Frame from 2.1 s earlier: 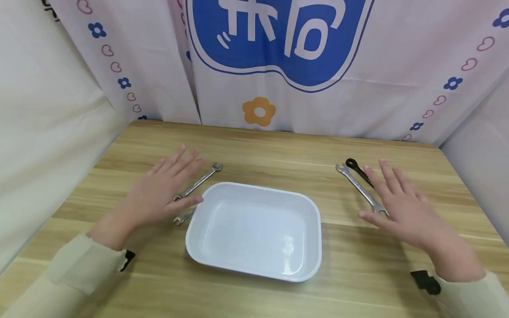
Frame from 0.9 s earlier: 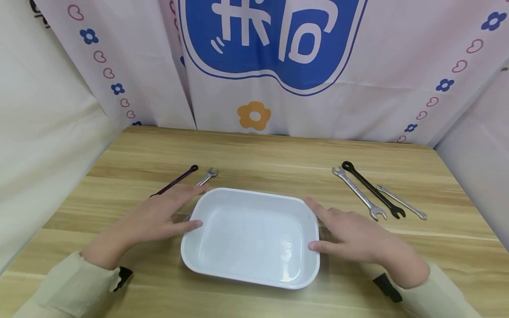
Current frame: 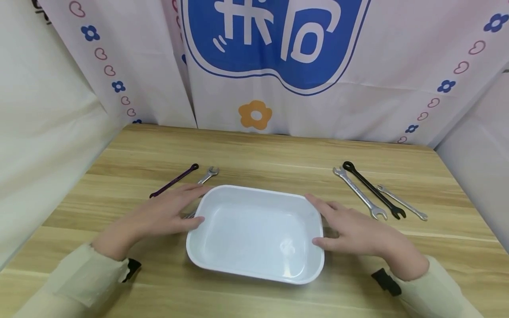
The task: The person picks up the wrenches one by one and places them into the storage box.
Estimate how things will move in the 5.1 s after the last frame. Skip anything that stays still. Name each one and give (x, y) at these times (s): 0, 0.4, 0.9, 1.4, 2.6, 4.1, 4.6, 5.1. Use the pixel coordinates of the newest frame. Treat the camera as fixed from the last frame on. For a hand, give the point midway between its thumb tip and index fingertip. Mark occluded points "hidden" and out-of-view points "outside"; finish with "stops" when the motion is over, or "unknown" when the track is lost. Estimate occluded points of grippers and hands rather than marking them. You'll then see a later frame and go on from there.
white rectangular storage box: (255, 235) (265, 229) (275, 220) (279, 214) (284, 203) stops
left hand: (203, 202) (213, 198) (223, 191) (230, 185) (235, 176) (213, 180) (199, 210) (192, 213)
right hand: (300, 215) (309, 210) (316, 202) (318, 196) (322, 187) stops

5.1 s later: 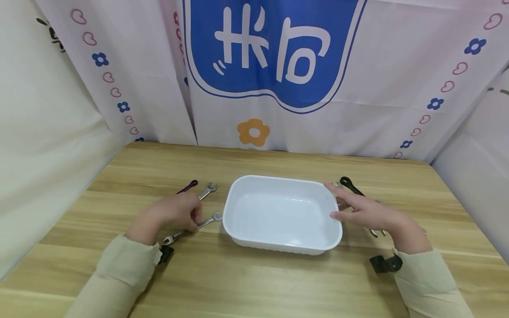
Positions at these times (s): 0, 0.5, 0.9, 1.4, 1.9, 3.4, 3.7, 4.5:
smaller silver open-ended wrench: (192, 229) (192, 228) (193, 228) (190, 221) (188, 212) (262, 214) (264, 220) (262, 226)
left hand: (191, 227) (189, 228) (190, 228) (188, 222) (184, 213) (256, 218) (257, 223) (256, 227)

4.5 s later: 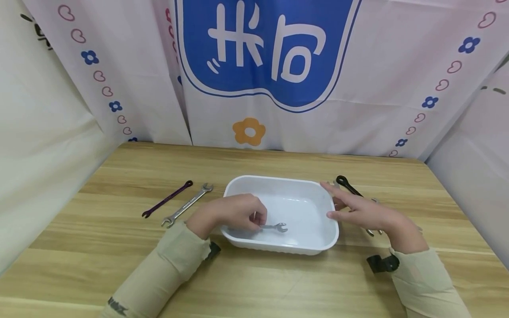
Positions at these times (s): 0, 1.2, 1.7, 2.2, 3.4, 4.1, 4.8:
left hand: (252, 228) (253, 231) (253, 229) (254, 223) (203, 188) (192, 198) (181, 205)

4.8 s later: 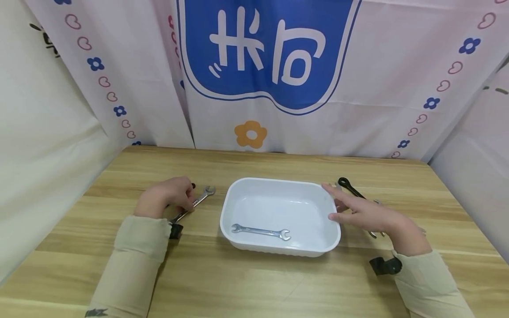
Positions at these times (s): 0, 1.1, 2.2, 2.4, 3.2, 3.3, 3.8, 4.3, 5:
larger silver open-ended wrench: (191, 207) (192, 207) (200, 188) (209, 188) (238, 189) (242, 191) (257, 208) (260, 227) (261, 234)
left hand: (184, 208) (186, 208) (196, 192) (205, 191) (238, 193) (241, 195) (256, 211) (257, 230) (255, 236)

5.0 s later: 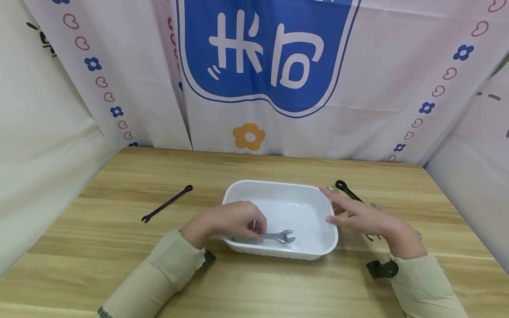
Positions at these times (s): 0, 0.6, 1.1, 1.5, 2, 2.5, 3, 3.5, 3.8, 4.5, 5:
left hand: (253, 239) (253, 239) (253, 239) (252, 238) (252, 240) (254, 239) (249, 228) (238, 212) (224, 197) (197, 191) (181, 194)

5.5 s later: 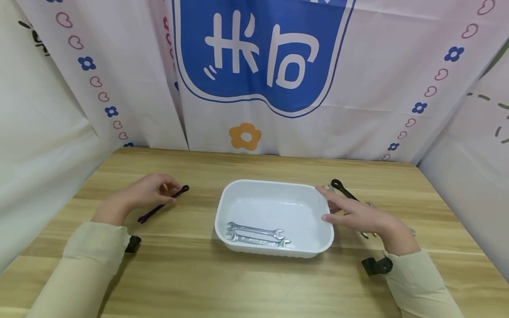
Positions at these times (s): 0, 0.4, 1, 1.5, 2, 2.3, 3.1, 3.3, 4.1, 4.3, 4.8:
purple combination wrench: (164, 204) (164, 204) (168, 209) (169, 210) (169, 211) (174, 208) (201, 201) (213, 199) (258, 213) (258, 216) (258, 218)
left hand: (172, 196) (171, 197) (166, 209) (166, 211) (167, 212) (172, 210) (198, 204) (209, 203) (251, 215) (253, 218) (253, 222)

